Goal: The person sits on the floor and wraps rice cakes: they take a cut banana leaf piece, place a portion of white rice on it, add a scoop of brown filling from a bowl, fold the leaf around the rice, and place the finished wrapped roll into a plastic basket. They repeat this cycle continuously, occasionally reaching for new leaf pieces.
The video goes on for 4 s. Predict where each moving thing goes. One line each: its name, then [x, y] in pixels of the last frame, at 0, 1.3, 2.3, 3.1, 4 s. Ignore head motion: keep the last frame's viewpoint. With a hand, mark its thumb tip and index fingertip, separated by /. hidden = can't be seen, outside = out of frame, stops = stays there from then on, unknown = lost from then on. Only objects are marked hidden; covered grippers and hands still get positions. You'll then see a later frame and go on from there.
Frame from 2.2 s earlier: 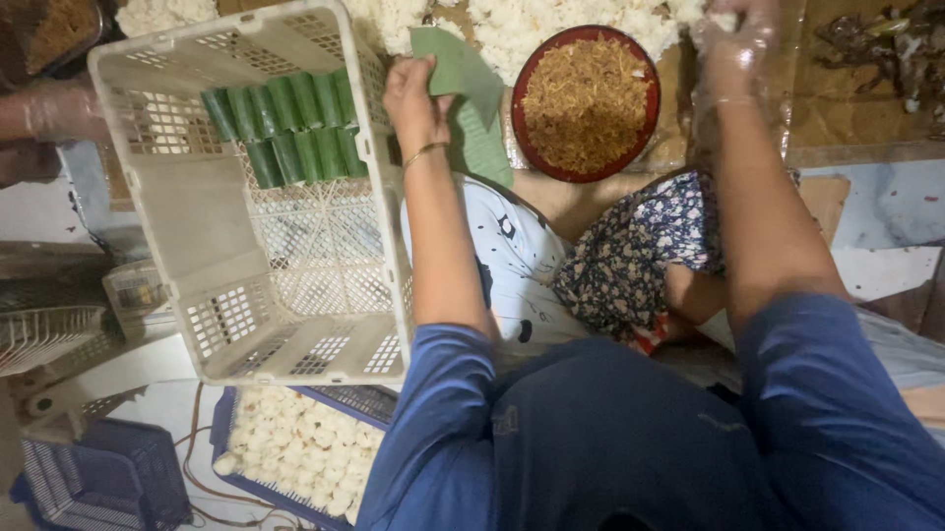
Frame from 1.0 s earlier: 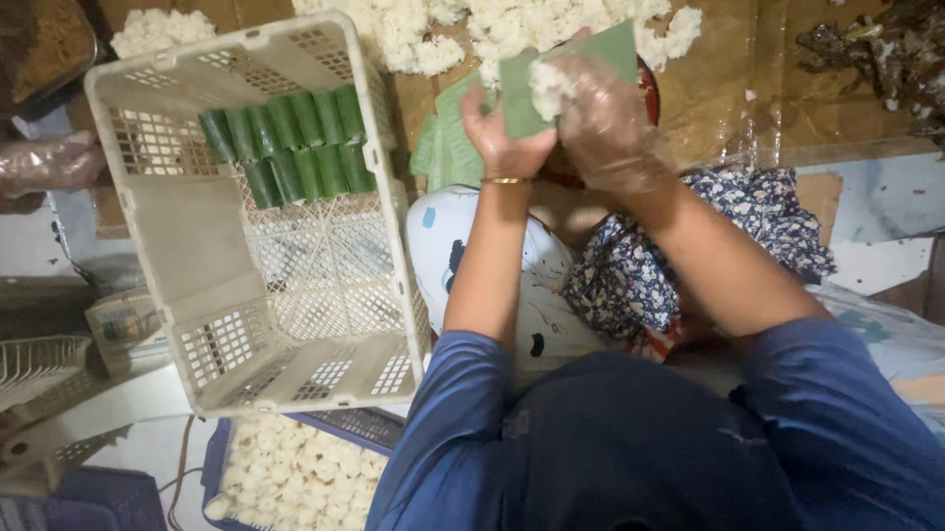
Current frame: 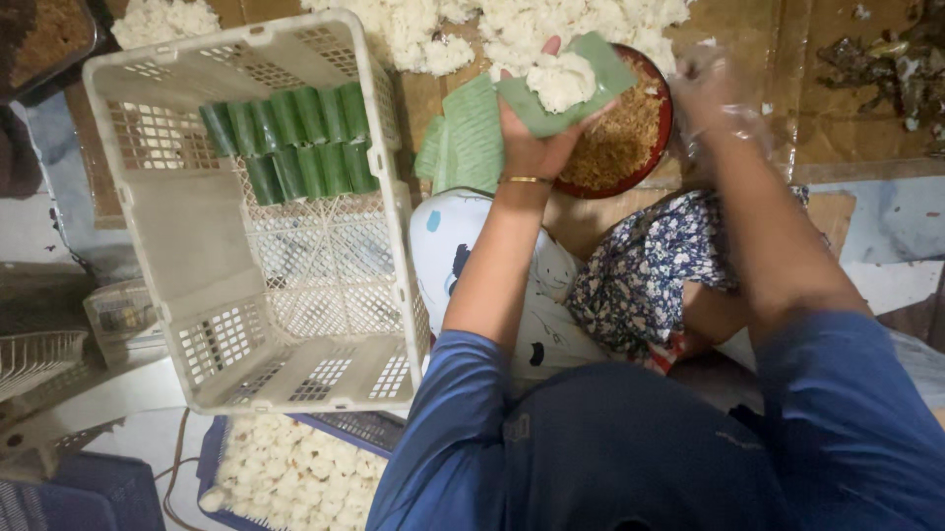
banana leaf wrapper: [567, 84] [569, 93] [591, 118] [574, 98] [572, 71]
portion of white rice: [560, 81] [556, 95] [599, 108] [570, 118] hidden
left hand: [503, 74]/[557, 41] [562, 96]/[542, 60] [550, 84]/[597, 75] [542, 71]/[546, 52] [584, 76]/[564, 65]
right hand: [680, 66]/[680, 65] [607, 142]/[608, 137] [622, 85]/[599, 66] [577, 115]/[560, 96] [617, 77]/[606, 60]

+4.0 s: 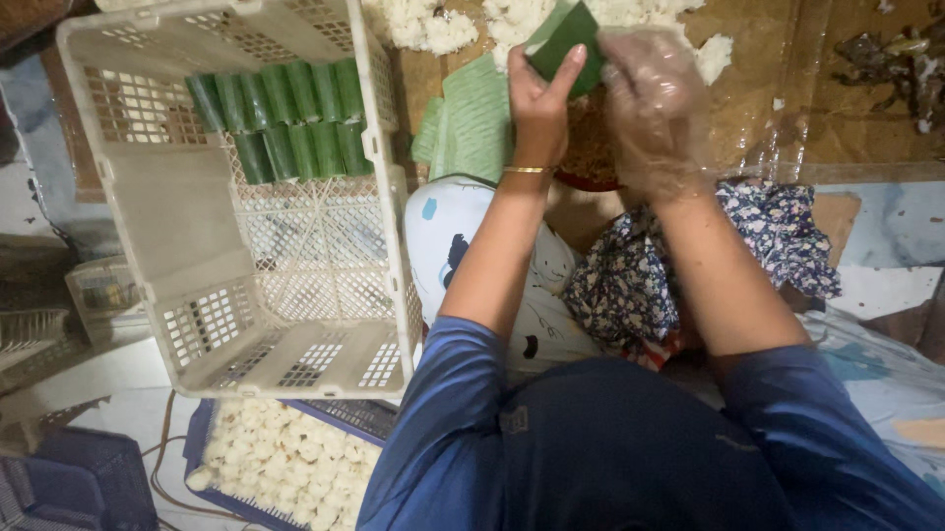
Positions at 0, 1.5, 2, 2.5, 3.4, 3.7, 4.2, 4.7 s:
banana leaf wrapper: [565, 49] [259, 145] [244, 152] [242, 161] stops
banana leaf wrapper: hidden hidden hidden [485, 117] [483, 70] [555, 63] [567, 67] [569, 73]
left hand: [581, 57]/[561, 45] [282, 148]/[256, 146] [272, 149]/[238, 157] [433, 48]/[411, 31] [449, 33]/[442, 21] [519, 69]/[511, 71] [533, 86]/[539, 47] [548, 84]/[551, 64]
right hand: [612, 58]/[602, 40] [731, 67]/[734, 34] [758, 7]/outside [704, 13]/outside [713, 63]/[705, 19] [716, 31]/[721, 18] [696, 40]/[698, 18] [667, 46]/[658, 28]

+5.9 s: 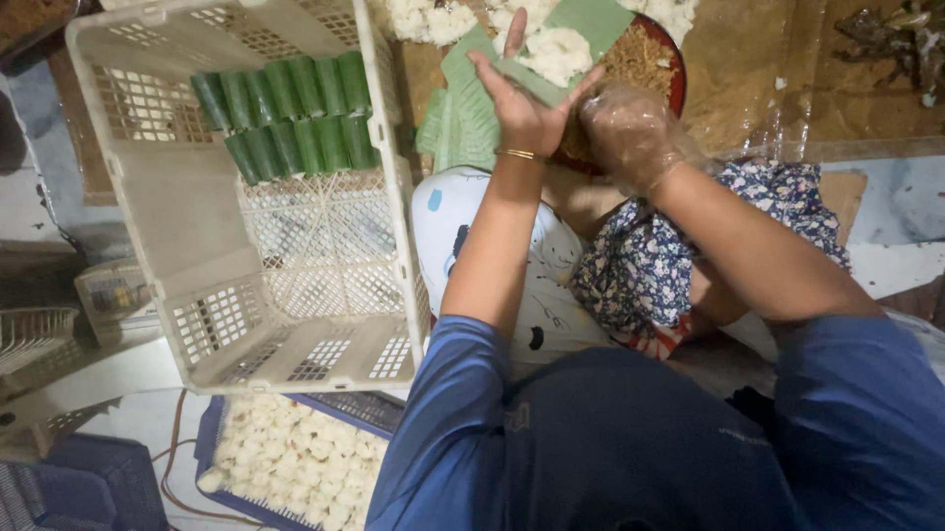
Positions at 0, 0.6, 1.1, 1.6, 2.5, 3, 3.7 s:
banana leaf wrapper: [564, 47] [588, 36] [584, 54] [578, 47] [591, 66] [612, 48] [590, 39]
portion of white rice: [557, 55] [577, 47] [584, 60] [576, 55] [595, 71] hidden hidden
pinch of brown filling: hidden hidden [585, 54] [576, 49] [595, 74] hidden hidden
left hand: [473, 59]/[524, 17] [574, 71]/[583, 60] [489, 57]/[564, 11] [511, 47]/[564, 19] [533, 55]/[568, 38] [549, 33]/[587, 43] [591, 51]/[586, 31]
right hand: [590, 132]/[589, 113] [603, 52]/[602, 47] [637, 43]/[628, 36] [625, 128]/[619, 118] [626, 39]/[605, 28] [582, 78]/[568, 67] [608, 37]/[609, 10]

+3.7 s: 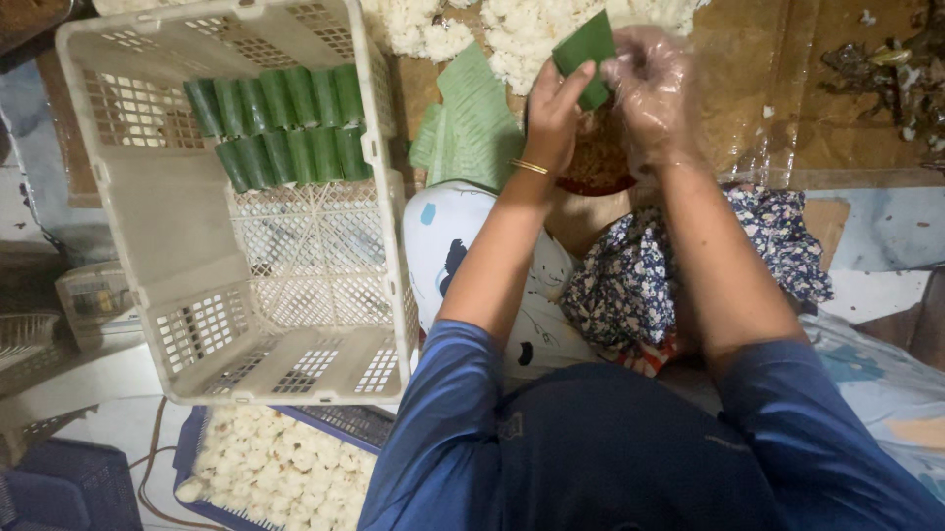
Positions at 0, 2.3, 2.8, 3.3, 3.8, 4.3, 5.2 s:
banana leaf wrapper: [586, 60] [225, 158] [213, 165] stops
banana leaf wrapper: hidden hidden hidden [477, 96] [477, 96] [477, 80] [563, 59]
left hand: [586, 71]/[582, 51] [218, 171]/[222, 188] [210, 189]/[222, 188] [398, 25]/[386, 5] [458, 70]/[446, 51] [447, 33]/[437, 24] [526, 77]/[528, 60]
right hand: [603, 60]/[605, 33] [753, 75]/[758, 49] unknown

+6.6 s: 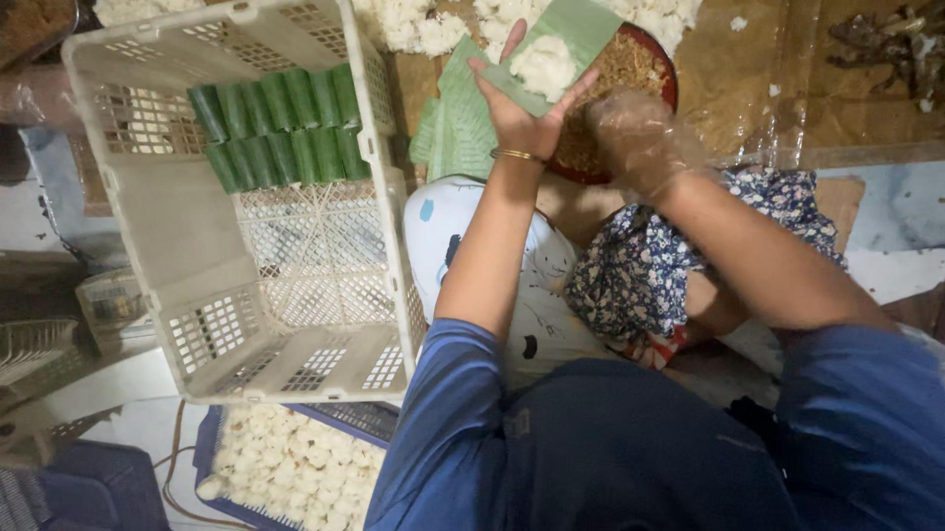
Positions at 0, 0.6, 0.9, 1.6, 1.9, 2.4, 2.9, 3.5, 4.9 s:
banana leaf wrapper: [554, 56] [594, 51] [573, 71] [578, 58] [585, 66] [570, 60] [569, 64] [608, 57] [590, 24]
portion of white rice: [542, 66] [576, 75] [581, 77] [565, 70] [580, 83] [564, 75] [574, 78] hidden hidden
left hand: [469, 61]/[522, 20] [516, 64]/[566, 29] [511, 60]/[567, 39] [512, 63]/[524, 52] [514, 57]/[558, 49] [502, 58]/[542, 33] [515, 60]/[572, 38] [553, 58]/[571, 36] [595, 52]/[586, 25]
right hand: [622, 157]/[608, 123] [594, 79]/[582, 62] [620, 51]/[600, 37] [641, 92]/[623, 85] [611, 74]/[596, 52] [612, 117]/[606, 125] [590, 57]/[586, 54] [574, 100]/[578, 106] [598, 68]/[598, 31]

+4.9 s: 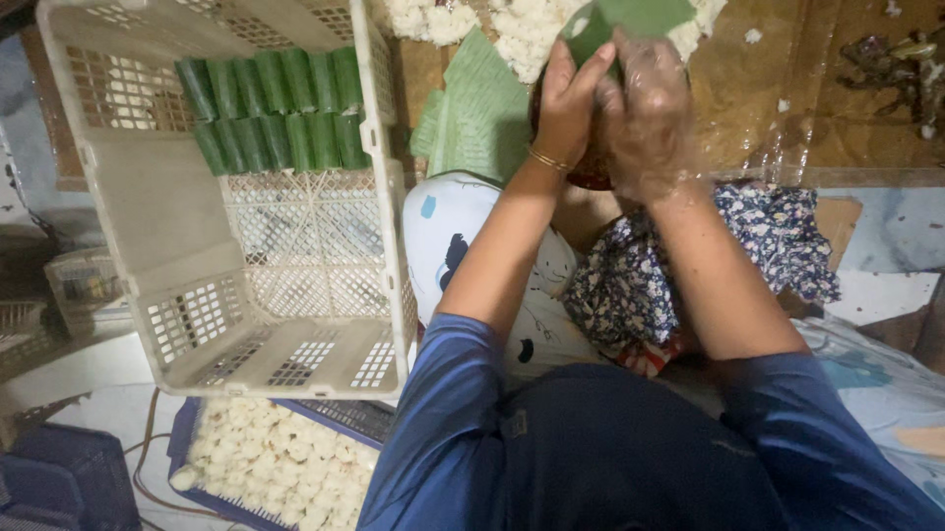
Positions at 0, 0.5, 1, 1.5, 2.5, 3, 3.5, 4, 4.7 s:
banana leaf wrapper: [617, 25] [586, 40] [616, 45] [378, 120] hidden hidden hidden hidden hidden
banana leaf wrapper: hidden hidden hidden hidden [482, 90] [482, 90] [489, 86] [472, 85] [542, 73]
left hand: [608, 52]/[601, 24] [567, 40]/[570, 24] [630, 41]/[608, 8] [385, 132]/[380, 104] [361, 65]/[330, 52] [489, 64]/[448, 42] [464, 46]/[458, 38] [451, 29]/[446, 32] [512, 85]/[515, 45]
right hand: [614, 70]/[617, 32] [617, 72]/[612, 62] [626, 92]/[640, 46] unknown

